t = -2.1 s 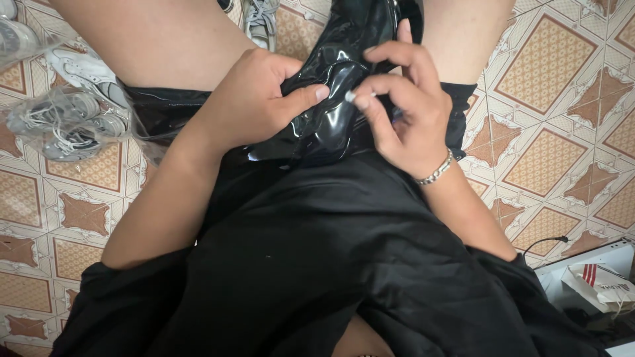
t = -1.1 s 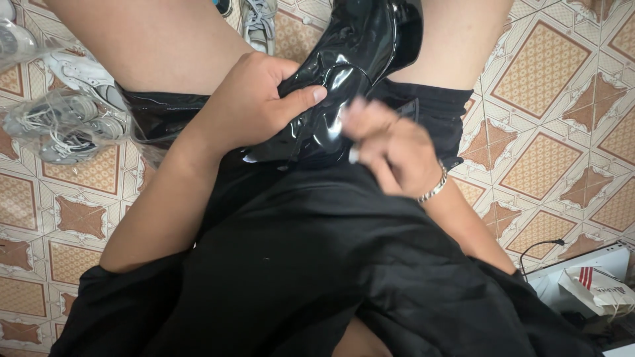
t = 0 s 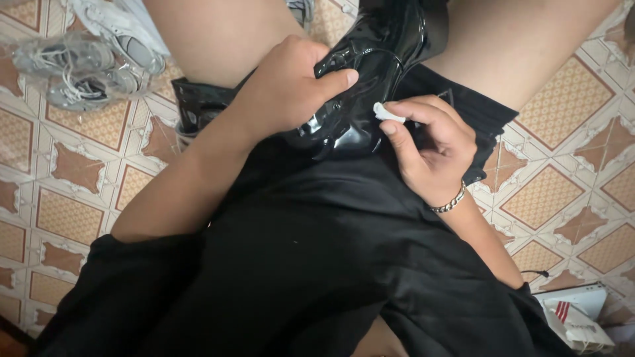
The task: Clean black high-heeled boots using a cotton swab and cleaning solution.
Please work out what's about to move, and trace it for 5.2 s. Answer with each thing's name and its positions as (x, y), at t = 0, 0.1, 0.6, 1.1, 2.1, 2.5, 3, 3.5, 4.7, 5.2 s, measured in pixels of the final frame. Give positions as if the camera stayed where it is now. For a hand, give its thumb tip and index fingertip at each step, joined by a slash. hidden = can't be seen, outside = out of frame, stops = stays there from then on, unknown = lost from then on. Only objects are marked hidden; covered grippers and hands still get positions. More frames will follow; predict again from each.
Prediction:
black patent high-heeled boot: (355, 97) (347, 98) (322, 100) (320, 103) (325, 103) (328, 106) (328, 105) stops
small white cotton swab: (385, 113) (384, 110) (341, 114) (332, 137) (334, 123) (333, 141) (325, 142) (326, 141) (336, 145) (382, 114)
left hand: (351, 78)/(330, 92) (343, 72)/(317, 91) (317, 69)/(312, 88) (319, 75)/(315, 90) (324, 76)/(318, 94) (325, 80)/(319, 95) (323, 78)/(319, 93) (325, 79)/(315, 99) (326, 84)/(320, 102) (326, 77)/(311, 101)
right hand: (383, 120)/(394, 106) (380, 118)/(391, 104) (345, 115)/(348, 107) (340, 133)/(342, 135) (344, 119)/(347, 125) (341, 138)/(346, 141) (333, 141)/(338, 137) (333, 143)/(337, 134) (346, 143)/(349, 144) (390, 109)/(384, 107)

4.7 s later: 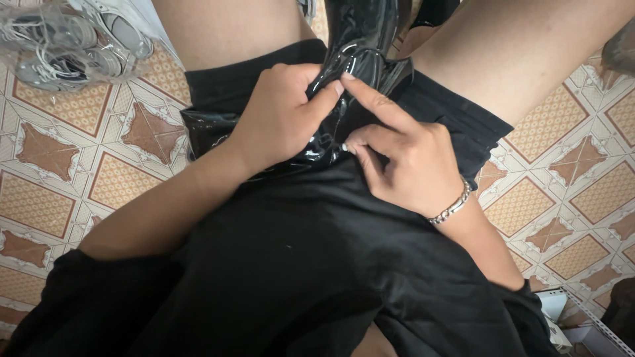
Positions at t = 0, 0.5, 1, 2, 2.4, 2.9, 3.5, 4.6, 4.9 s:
black patent high-heeled boot: (342, 107) (344, 103) (344, 103) (345, 103) (346, 103) (337, 91) (349, 107) stops
small white cotton swab: (345, 147) (394, 117) (381, 133) hidden hidden (398, 117) (391, 127) (372, 129) (372, 130)
left hand: (339, 83)/(330, 101) (340, 76)/(321, 100) (340, 78)/(316, 99) (342, 80)/(320, 99) (341, 82)/(321, 102) (346, 106)/(325, 97) (358, 149)/(355, 95) (362, 146)/(375, 88) (361, 147)/(374, 89)
right hand: (355, 145)/(359, 146) (401, 113)/(397, 110) (371, 143)/(352, 132) (363, 144)/(350, 132) (353, 140)/(351, 133) (390, 124)/(390, 100) (385, 135)/(392, 120) (380, 124)/(384, 125) (379, 125)/(384, 124)

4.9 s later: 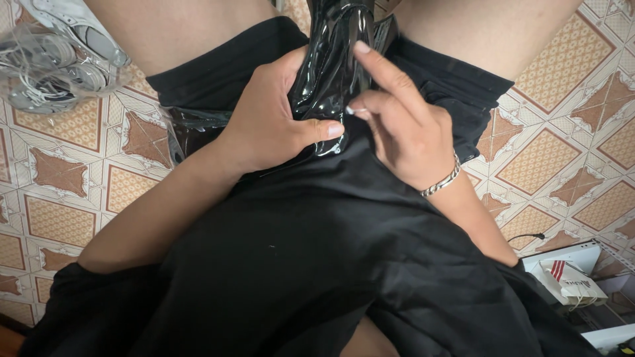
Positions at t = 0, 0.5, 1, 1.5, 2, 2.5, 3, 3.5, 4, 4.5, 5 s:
small white cotton swab: (351, 110) (353, 123) (350, 115) (353, 124) (350, 114) (353, 122) (410, 95) (365, 160) (388, 147) (349, 113) (343, 130)
right hand: (359, 103)/(363, 102) (361, 114)/(364, 115) (365, 111)/(361, 108) (366, 117)/(366, 118) (362, 108)/(363, 111) (368, 117)/(367, 118) (420, 87)/(414, 88) (375, 152)/(377, 156) (393, 138)/(396, 145) (362, 107)/(361, 109) (353, 122)/(356, 126)

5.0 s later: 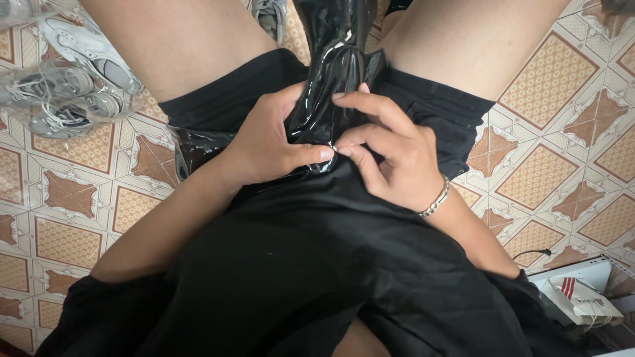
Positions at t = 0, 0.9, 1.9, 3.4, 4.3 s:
small white cotton swab: (335, 149) (341, 129) (342, 136) (385, 116) (458, 105)
left hand: (331, 156)/(339, 96) (334, 156)/(341, 100) (335, 155)/(342, 102) (319, 139)/(325, 88) (302, 161)/(318, 102)
right hand: (344, 142)/(347, 145) (348, 123)/(347, 121) (353, 131)/(350, 130) (387, 118)/(394, 109) (457, 109)/(465, 103)

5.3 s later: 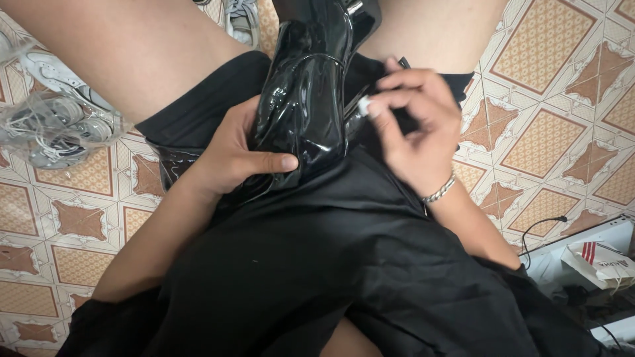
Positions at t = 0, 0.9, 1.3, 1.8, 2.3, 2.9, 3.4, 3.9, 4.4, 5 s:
black patent high-heeled boot: (303, 125) (297, 126) (294, 117) (293, 112) (292, 113) (298, 114) (294, 111) (321, 118) (325, 113) (329, 115)
small white cotton swab: (364, 105) (345, 130) (457, 68) (351, 133) (371, 104) (412, 65) (463, 35) (456, 46) (433, 51) (441, 62)
left hand: (294, 164)/(300, 112) (295, 166)/(299, 110) (285, 155)/(291, 107) (285, 148)/(290, 102) (284, 147)/(290, 101) (295, 145)/(301, 104) (259, 135)/(294, 93) (282, 161)/(313, 115) (293, 150)/(321, 113) (302, 156)/(325, 117)
right hand: (369, 102)/(376, 101) (349, 131)/(354, 130) (460, 71)/(466, 71) (354, 140)/(363, 132) (378, 105)/(384, 102) (415, 69)/(421, 68) (463, 40)/(468, 36) (457, 48)/(466, 44) (440, 47)/(447, 41) (444, 65)/(450, 64)

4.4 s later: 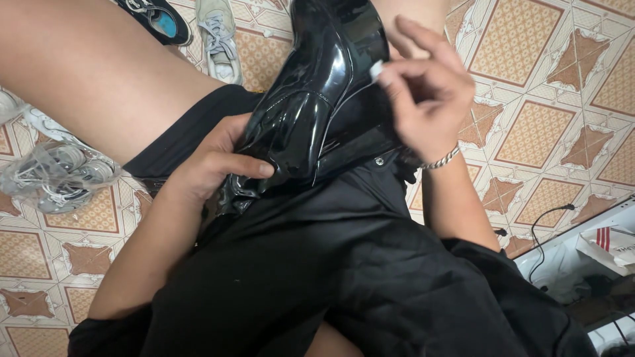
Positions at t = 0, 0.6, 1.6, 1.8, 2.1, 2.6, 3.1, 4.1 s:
black patent high-heeled boot: (292, 136) (295, 137) (309, 147) (313, 148) (311, 147) (312, 142) (221, 99) (283, 137)
small white cotton swab: (377, 70) (387, 79) (344, 74) (357, 88) (354, 97) (441, 41) (481, 4) (380, 43)
left hand: (265, 173)/(289, 137) (274, 178)/(293, 139) (296, 187)/(309, 153) (295, 188)/(310, 161) (296, 188)/(310, 161) (293, 188)/(306, 153) (204, 189)/(222, 93) (318, 17)/(308, 28)
right hand: (382, 66)/(387, 60) (390, 81)/(396, 79) (356, 71)/(360, 76) (373, 80)/(378, 87) (371, 93)/(373, 95) (448, 37)/(452, 34) (489, 8)/(483, 6) (385, 46)/(382, 40)

